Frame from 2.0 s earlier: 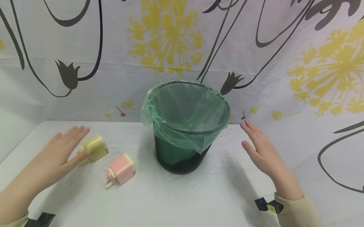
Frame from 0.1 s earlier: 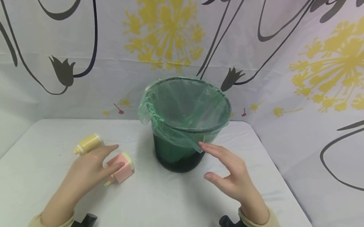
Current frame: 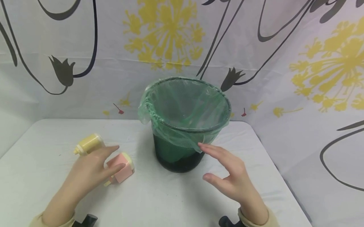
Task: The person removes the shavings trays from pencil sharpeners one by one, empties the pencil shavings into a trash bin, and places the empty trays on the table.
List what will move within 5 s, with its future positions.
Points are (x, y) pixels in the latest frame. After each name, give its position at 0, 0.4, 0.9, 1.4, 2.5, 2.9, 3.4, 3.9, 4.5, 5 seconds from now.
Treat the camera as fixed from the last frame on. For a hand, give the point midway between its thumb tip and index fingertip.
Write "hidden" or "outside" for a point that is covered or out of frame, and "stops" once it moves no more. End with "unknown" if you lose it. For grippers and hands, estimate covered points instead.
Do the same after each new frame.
pink pencil sharpener: (121, 168) (121, 168) (123, 167) (123, 168) (131, 172) (135, 176) (141, 181) (145, 185) (148, 187) (149, 190)
clear pink shavings tray: hidden hidden hidden hidden hidden (148, 179) (157, 184) (163, 187) (167, 189) (169, 191)
left hand: (124, 157) (125, 159) (127, 162) (128, 162) (138, 168) (141, 173) (145, 178) (148, 182) (152, 185) (154, 189)
right hand: (206, 163) (195, 169) (190, 171) (185, 173) (176, 175) (172, 178) (169, 182) (167, 186) (165, 189) (167, 192)

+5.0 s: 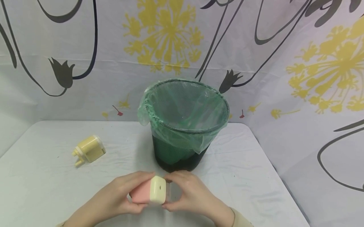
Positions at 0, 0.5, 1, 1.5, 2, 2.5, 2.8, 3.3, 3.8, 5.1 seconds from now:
pink pencil sharpener: (148, 190) (149, 191) (149, 193) (145, 191) (140, 184) (138, 184) (139, 184) (140, 187) (141, 190) (142, 190)
clear pink shavings tray: (168, 192) (169, 193) (169, 194) (167, 191) (169, 183) (173, 178) (176, 176) (179, 175) (185, 172) (196, 166)
left hand: (153, 190) (153, 192) (152, 193) (150, 190) (146, 183) (144, 183) (145, 184) (148, 185) (150, 188) (150, 182)
right hand: (167, 193) (167, 195) (167, 196) (171, 191) (178, 183) (182, 178) (185, 176) (189, 175) (195, 172) (207, 167)

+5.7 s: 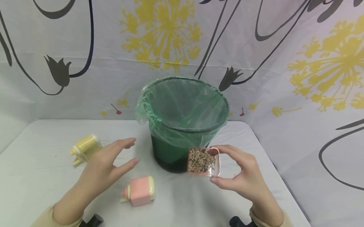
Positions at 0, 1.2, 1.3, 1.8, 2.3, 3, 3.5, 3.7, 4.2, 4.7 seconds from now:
clear pink shavings tray: (204, 161) (223, 134) (223, 132) (224, 118) (223, 109) (219, 97) (217, 93) (216, 93) stops
left hand: (139, 150) (155, 120) (156, 120) (160, 119) stops
right hand: (214, 162) (235, 135) (236, 133) (236, 120) (235, 113) (229, 100) (226, 96) (225, 95) (223, 96) (222, 96)

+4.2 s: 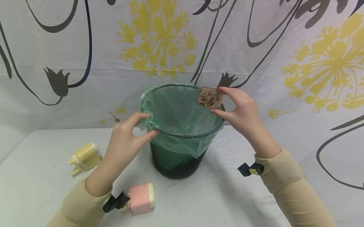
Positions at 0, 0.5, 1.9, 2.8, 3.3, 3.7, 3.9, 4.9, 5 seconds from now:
clear pink shavings tray: (210, 98) (209, 97) (207, 99) (206, 97) (205, 97) (204, 96) (203, 95) stops

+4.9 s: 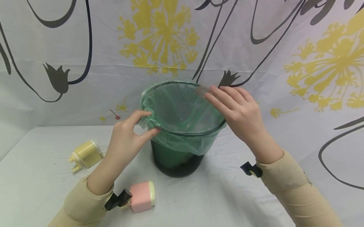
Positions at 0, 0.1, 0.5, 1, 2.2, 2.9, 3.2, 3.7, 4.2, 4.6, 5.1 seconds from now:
clear pink shavings tray: (204, 92) (204, 92) (203, 92) (204, 91) (209, 92) (209, 90) (208, 89) (209, 92) (208, 92) (213, 88) (219, 88)
right hand: (217, 95) (217, 95) (217, 96) (218, 94) (223, 95) (222, 93) (222, 92) (223, 94) (223, 94) (226, 90) (232, 88)

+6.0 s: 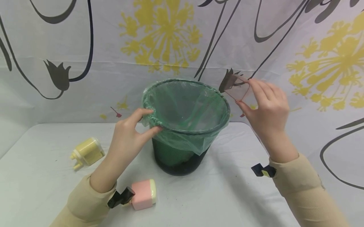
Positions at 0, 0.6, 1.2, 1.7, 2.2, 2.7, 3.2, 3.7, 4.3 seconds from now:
clear pink shavings tray: (237, 88) (247, 96) (246, 106) (244, 115) (241, 122) (239, 128) (236, 134) (235, 139) (233, 144)
right hand: (247, 89) (255, 99) (253, 110) (252, 119) (248, 127) (245, 133) (243, 138) (242, 143) (241, 146)

